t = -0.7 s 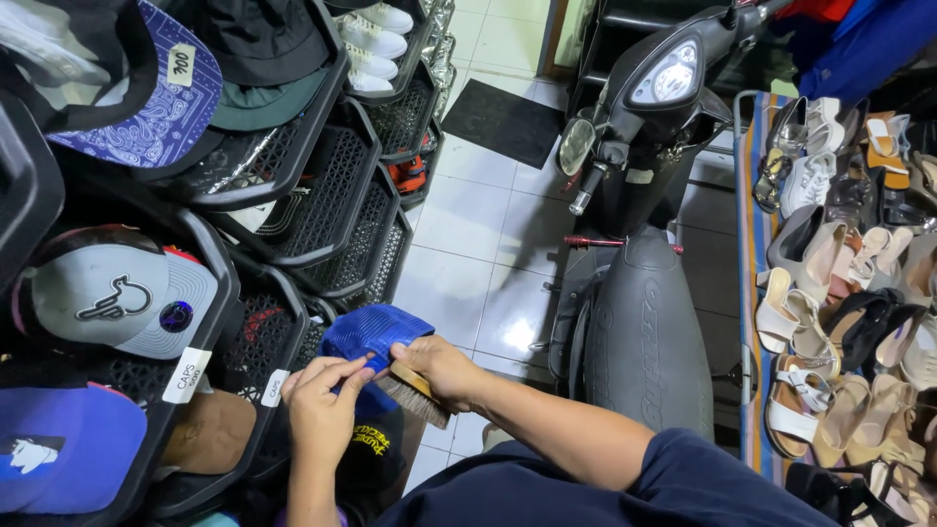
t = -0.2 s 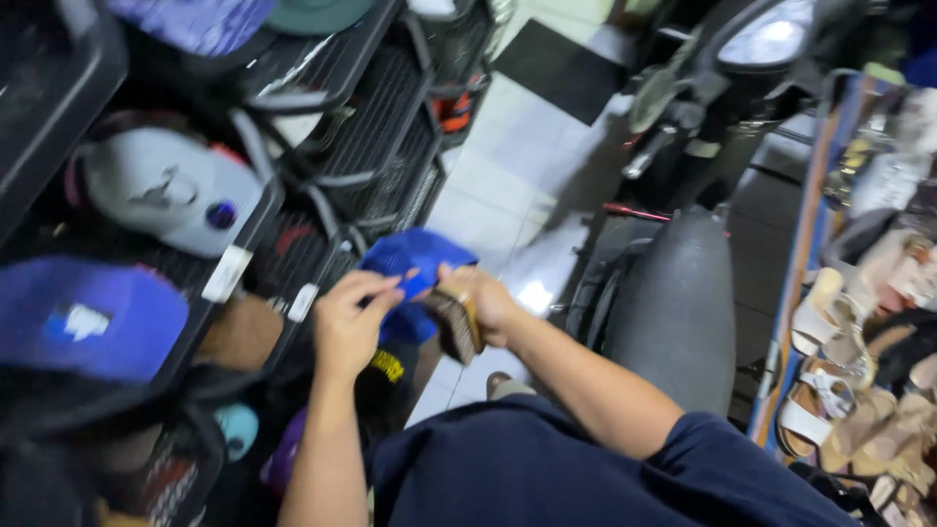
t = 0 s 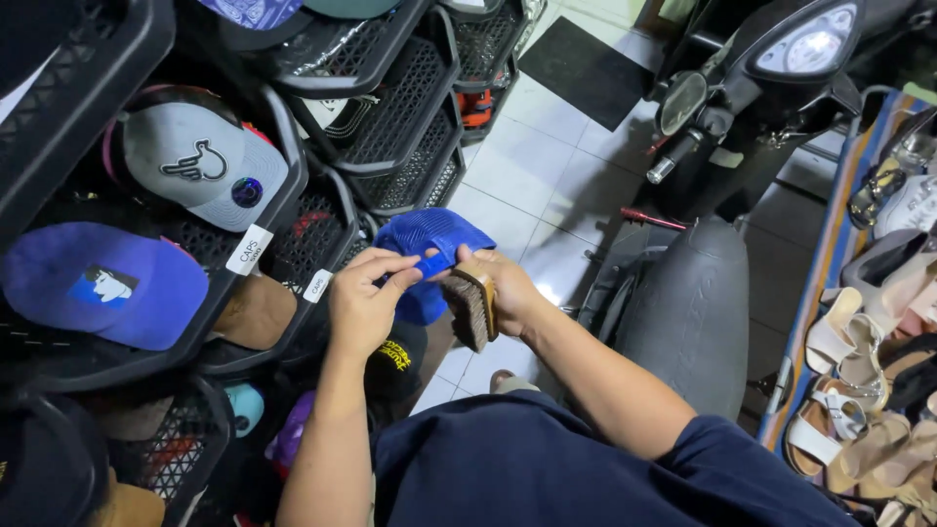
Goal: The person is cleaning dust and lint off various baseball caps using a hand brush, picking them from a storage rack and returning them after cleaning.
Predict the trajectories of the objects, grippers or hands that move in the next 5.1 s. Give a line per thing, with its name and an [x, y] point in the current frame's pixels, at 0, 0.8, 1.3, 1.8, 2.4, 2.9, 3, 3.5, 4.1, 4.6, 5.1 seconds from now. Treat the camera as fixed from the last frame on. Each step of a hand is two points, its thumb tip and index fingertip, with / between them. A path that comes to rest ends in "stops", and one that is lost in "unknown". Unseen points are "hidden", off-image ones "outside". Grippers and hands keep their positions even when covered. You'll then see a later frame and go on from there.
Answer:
blue mesh baseball cap: [430, 255] [427, 267] [428, 272] [415, 264] [412, 259] [411, 260] [408, 263] [422, 271] [423, 283] [416, 302] [396, 316]
wooden hand brush: [470, 306] [460, 320] [469, 324] [466, 315] [457, 309] [453, 319] [449, 321] [448, 325] [452, 337] [443, 350] [433, 360]
left hand: [422, 269]/[420, 258] [424, 285]/[417, 274] [427, 292]/[422, 282] [418, 283]/[418, 272] [413, 285]/[407, 282] [417, 291]/[410, 291] [416, 294]/[409, 293] [421, 304]/[415, 303] [417, 319]/[417, 329] [406, 327]/[403, 346] [407, 345]/[386, 353]
right hand: [456, 246]/[456, 274] [444, 269]/[450, 297] [450, 272]/[455, 301] [446, 262]/[454, 292] [425, 267]/[447, 297] [431, 277]/[435, 299] [427, 281]/[420, 290] [426, 293]/[422, 296] [427, 303]/[432, 311] [416, 314]/[432, 328] [402, 322]/[409, 342]

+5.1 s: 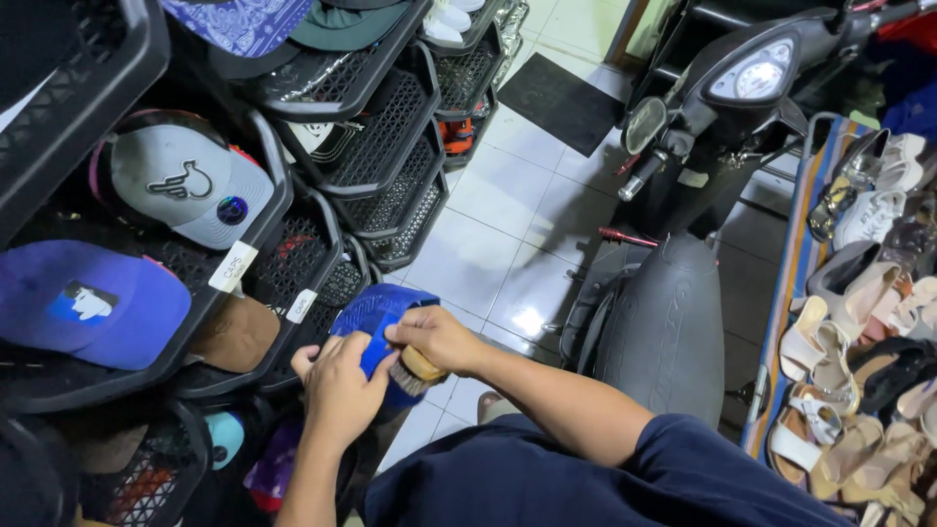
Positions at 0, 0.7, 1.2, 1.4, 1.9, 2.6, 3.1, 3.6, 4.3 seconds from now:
blue mesh baseball cap: [381, 325] [322, 436] [270, 518] [260, 512] [301, 442] [328, 499] outside outside outside
wooden hand brush: [417, 367] [435, 454] outside outside outside [509, 493] outside outside outside
left hand: [391, 353]/[371, 362] [267, 408]/[250, 391] [207, 456]/[211, 441] [184, 474]/[182, 468] [323, 524]/[281, 471] [244, 521]/[293, 476] outside outside outside/[322, 519]
right hand: [386, 331]/[394, 351] [397, 423]/[374, 405] outside [322, 524]/outside [365, 499]/[369, 494] [526, 429]/[496, 462] outside outside outside

